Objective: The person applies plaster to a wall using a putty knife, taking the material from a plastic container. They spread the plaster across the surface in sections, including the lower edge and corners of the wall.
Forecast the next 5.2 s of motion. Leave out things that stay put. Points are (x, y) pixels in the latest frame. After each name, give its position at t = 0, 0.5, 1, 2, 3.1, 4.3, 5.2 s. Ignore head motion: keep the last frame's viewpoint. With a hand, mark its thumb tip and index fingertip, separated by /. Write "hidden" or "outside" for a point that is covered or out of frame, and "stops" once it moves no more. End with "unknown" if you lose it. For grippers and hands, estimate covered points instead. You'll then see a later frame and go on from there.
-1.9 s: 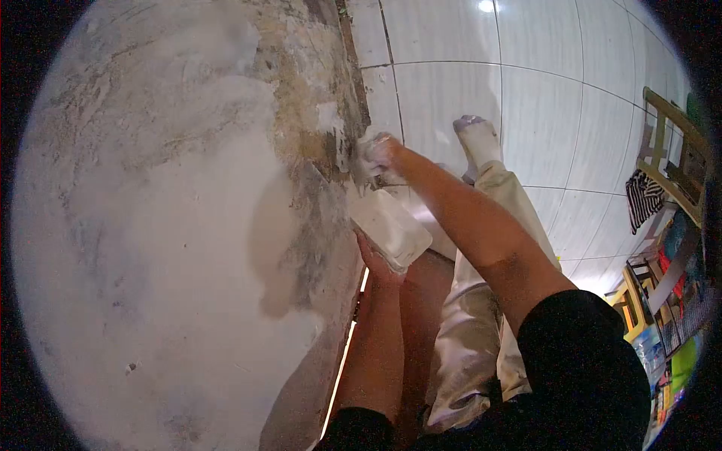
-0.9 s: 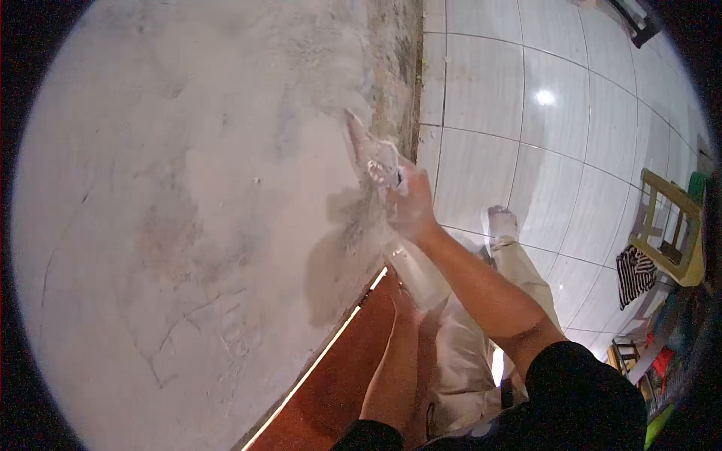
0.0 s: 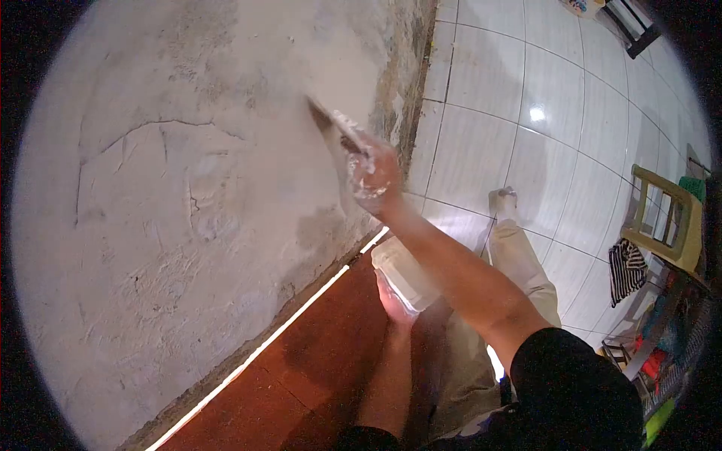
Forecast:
plaster-covered putty knife: (336, 129) (360, 155) (332, 234) (385, 159) (296, 234) (214, 149) hidden
rectangular plastic container of plaster: (406, 274) (402, 282) (400, 288) (398, 276) (388, 311) (289, 431) outside
left hand: (379, 273)/(397, 255) (371, 283)/(390, 266) (367, 285)/(386, 268) (366, 277)/(384, 259) (344, 318)/(360, 292) (238, 428)/(243, 406) outside/(231, 441)
right hand: (352, 163)/(349, 140) (376, 178)/(371, 155) (353, 255)/(348, 239) (390, 178)/(390, 165) (304, 268)/(308, 237) (194, 151)/(201, 131) unknown

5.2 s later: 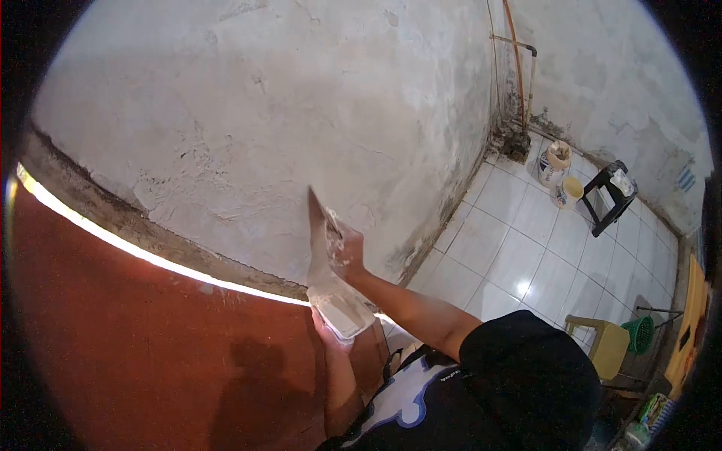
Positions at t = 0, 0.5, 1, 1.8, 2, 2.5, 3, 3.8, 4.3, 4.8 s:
plaster-covered putty knife: (324, 219) (327, 231) (367, 205) (341, 167) (362, 139) (334, 117) (413, 120) (403, 125) (423, 101) (397, 30)
rectangular plastic container of plaster: (341, 309) (332, 317) (331, 313) (324, 299) (319, 279) (335, 256) (340, 246) (349, 225) (365, 199) (296, 171)
left hand: (313, 310)/(328, 295) (303, 319)/(318, 302) (300, 318)/(315, 298) (290, 302)/(307, 281) (285, 282)/(302, 263) (301, 258)/(318, 238) (302, 250)/(321, 232) (317, 219)/(335, 208) (330, 199)/(348, 185) (244, 188)/(258, 164)
right hand: (334, 233)/(335, 222) (350, 253)/(349, 247) (363, 210)/(364, 211) (337, 180)/(337, 182) (368, 163)/(370, 159) (337, 140)/(335, 126) (411, 129)/(412, 130) (404, 124)/(405, 120) (419, 106)/(419, 108) (399, 47)/(401, 40)

